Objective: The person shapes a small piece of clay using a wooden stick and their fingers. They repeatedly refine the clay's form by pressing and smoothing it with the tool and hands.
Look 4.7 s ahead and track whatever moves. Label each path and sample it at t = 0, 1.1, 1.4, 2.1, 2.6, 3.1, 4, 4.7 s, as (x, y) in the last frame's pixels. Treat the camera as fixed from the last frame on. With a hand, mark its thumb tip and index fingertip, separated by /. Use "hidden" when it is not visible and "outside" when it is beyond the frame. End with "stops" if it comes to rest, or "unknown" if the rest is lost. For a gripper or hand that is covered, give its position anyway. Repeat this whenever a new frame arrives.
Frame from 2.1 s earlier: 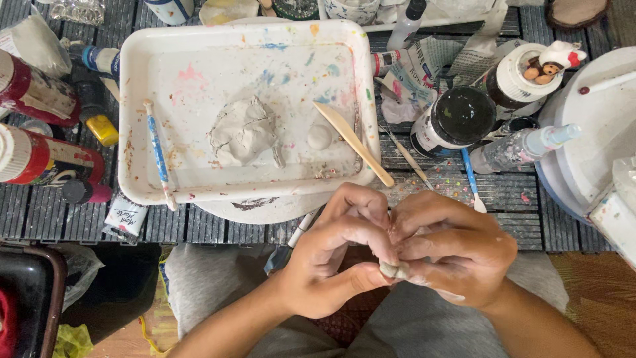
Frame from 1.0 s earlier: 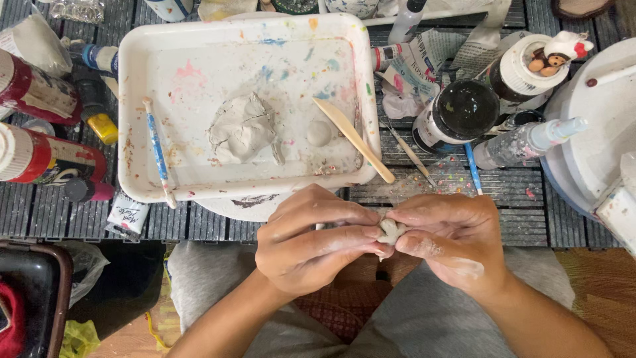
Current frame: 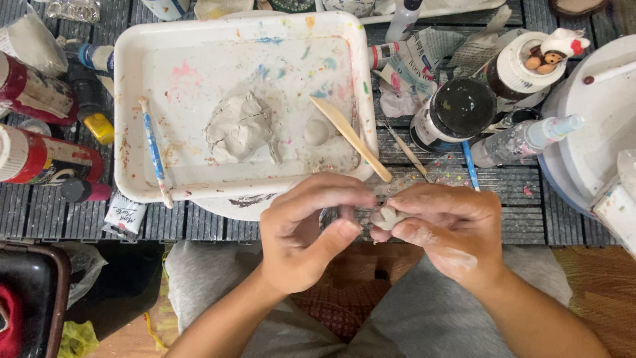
left hand: (355, 227)/(361, 201) (369, 228)/(377, 218) (368, 220)/(375, 214) (372, 243)/(381, 228) (373, 234)/(381, 226) (376, 240)/(381, 229) (376, 233)/(384, 225) (380, 240)/(385, 211)
right hand: (405, 234)/(401, 208) (398, 234)/(399, 216) (398, 231)/(398, 195) (403, 244)/(412, 218) (394, 236)/(407, 213) (394, 240)/(409, 213) (392, 236)/(395, 217) (395, 226)/(407, 215)

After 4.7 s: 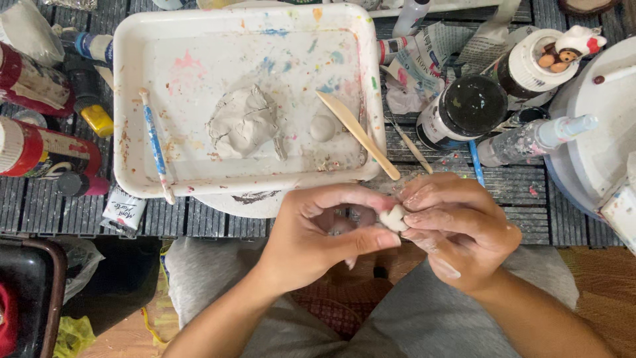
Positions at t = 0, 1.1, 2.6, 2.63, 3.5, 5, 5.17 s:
small gray clay figure: (394, 219) (402, 236) (400, 243) (400, 245) (404, 247) (399, 252) (399, 255)
left hand: (385, 239)/(390, 210) (383, 247)/(387, 236) (380, 252)/(383, 240) (380, 251)/(383, 240) (387, 264)/(394, 231) (381, 265)/(382, 254) (384, 269)/(382, 255)
right hand: (400, 225)/(413, 214) (412, 245)/(421, 228) (403, 260)/(417, 233) (403, 262)/(417, 237) (426, 253)/(422, 235) (422, 266)/(418, 249) (416, 270)/(417, 253)

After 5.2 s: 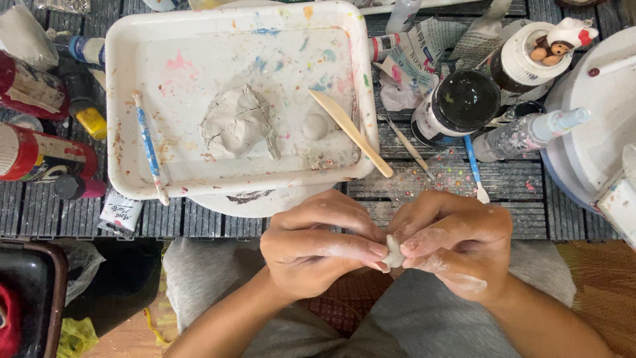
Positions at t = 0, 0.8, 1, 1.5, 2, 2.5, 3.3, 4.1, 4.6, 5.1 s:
small gray clay figure: (394, 252) (388, 221) (389, 231) (392, 252) (391, 246) (393, 244) (389, 238) (333, 198) (341, 227) (363, 197)
wooden sculpting knife: (351, 131) (351, 131) (351, 131) (351, 131) (351, 131) (351, 131) (351, 131) (351, 128) (482, 161) (493, 176)
left hand: (379, 266)/(376, 252) (369, 228)/(373, 210) (374, 237)/(377, 216) (371, 256)/(384, 242) (376, 257)/(380, 240) (381, 254)/(381, 233) (372, 247)/(378, 226) (323, 200)/(340, 182) (322, 229)/(338, 210) (341, 202)/(368, 175)
right hand: (411, 266)/(412, 250) (402, 248)/(410, 208) (397, 241)/(411, 216) (402, 263)/(404, 236) (404, 254)/(400, 228) (404, 247)/(402, 224) (398, 249)/(406, 212) (362, 174)/(361, 135) (532, 146)/(518, 165) (520, 189)/(533, 204)

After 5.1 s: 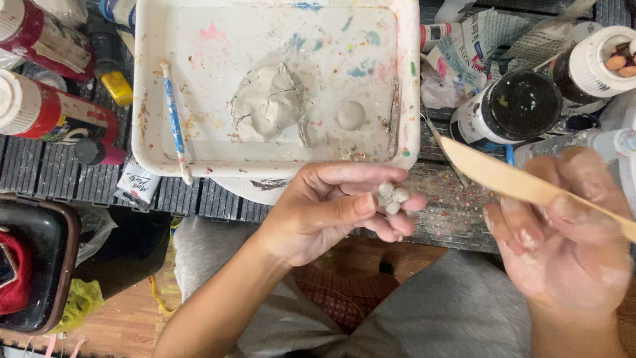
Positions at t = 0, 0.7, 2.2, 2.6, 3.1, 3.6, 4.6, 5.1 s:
small gray clay figure: (392, 198) (400, 216) (397, 219) (400, 225) (401, 228) (401, 231) (403, 236) (405, 242)
wooden sculpting knife: (542, 193) (521, 264) (480, 290) (471, 294) (466, 295) (472, 302) (522, 279) (520, 281)
left hand: (367, 200)/(399, 175) (380, 225)/(401, 194) (395, 236)/(393, 210) (395, 238)/(391, 216) (394, 245)/(391, 223) (393, 239)/(395, 217) (386, 252)/(397, 223) (387, 259)/(396, 232)
right hand: (565, 209)/(577, 227) (520, 269)/(514, 260) (485, 301)/(492, 282) (473, 315)/(470, 286) (479, 320)/(465, 298) (490, 324)/(483, 302) (548, 286)/(518, 268) (546, 290)/(516, 273)

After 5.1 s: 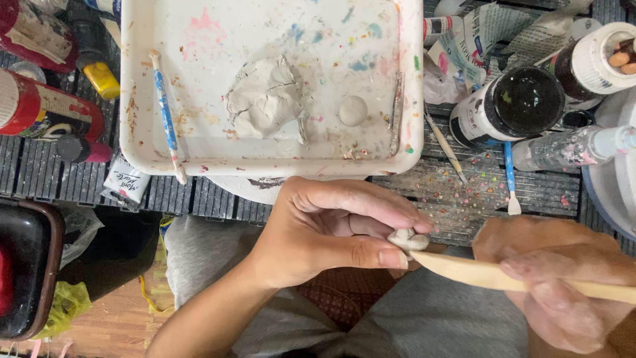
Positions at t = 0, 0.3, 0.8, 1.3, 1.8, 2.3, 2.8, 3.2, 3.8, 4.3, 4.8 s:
small gray clay figure: (408, 241) (404, 243) (408, 250) (412, 236) (409, 229) (403, 220) (412, 232) (408, 230) (410, 228) (410, 237) (412, 231)
wooden sculpting knife: (524, 278) (526, 278) (525, 283) (525, 278) (518, 299) (518, 295) (529, 268) (526, 271) (529, 278) (532, 257) (526, 272)
left hand: (390, 258)/(399, 231) (389, 256)/(394, 234) (389, 261)/(406, 230) (392, 257)/(411, 218) (389, 251)/(403, 210) (380, 234)/(396, 202) (390, 228)/(415, 212) (387, 224)/(411, 211) (390, 227)/(408, 213) (387, 228)/(412, 217) (388, 227)/(412, 218)
right hand: (546, 286)/(516, 269) (545, 279)/(516, 261) (544, 287)/(514, 270) (538, 283)/(514, 266) (531, 312)/(519, 283) (512, 281)/(482, 273) (568, 275)/(538, 260) (555, 272)/(531, 263) (555, 283)/(527, 259) (562, 249)/(529, 244) (564, 282)/(539, 265)

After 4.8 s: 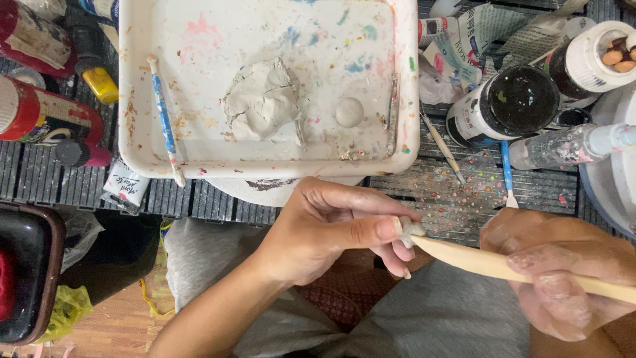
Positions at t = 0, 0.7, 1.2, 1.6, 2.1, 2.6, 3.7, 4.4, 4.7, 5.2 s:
small gray clay figure: (410, 231) (392, 204) (387, 163) (382, 190) (393, 212) (393, 217) (401, 205) stops
wooden sculpting knife: (525, 271) (503, 183) (480, 162) (511, 189) (498, 191) (527, 225) (538, 225) (528, 211) (527, 211) (542, 217)
left hand: (386, 227)/(410, 218) (380, 211)/(396, 186) (372, 174)/(378, 154) (371, 198)/(380, 158) (383, 214)/(392, 181) (381, 216)/(395, 173) (386, 214)/(402, 189) (393, 220)/(414, 197) (392, 217)/(414, 199) (389, 218)/(409, 193)
right hand: (562, 280)/(538, 264) (510, 185)/(495, 178) (492, 165)/(462, 148) (516, 195)/(482, 186) (501, 193)/(471, 190) (513, 225)/(488, 207) (517, 219)/(502, 204) (509, 208)/(486, 202) (509, 206)/(490, 194) (522, 210)/(502, 201)

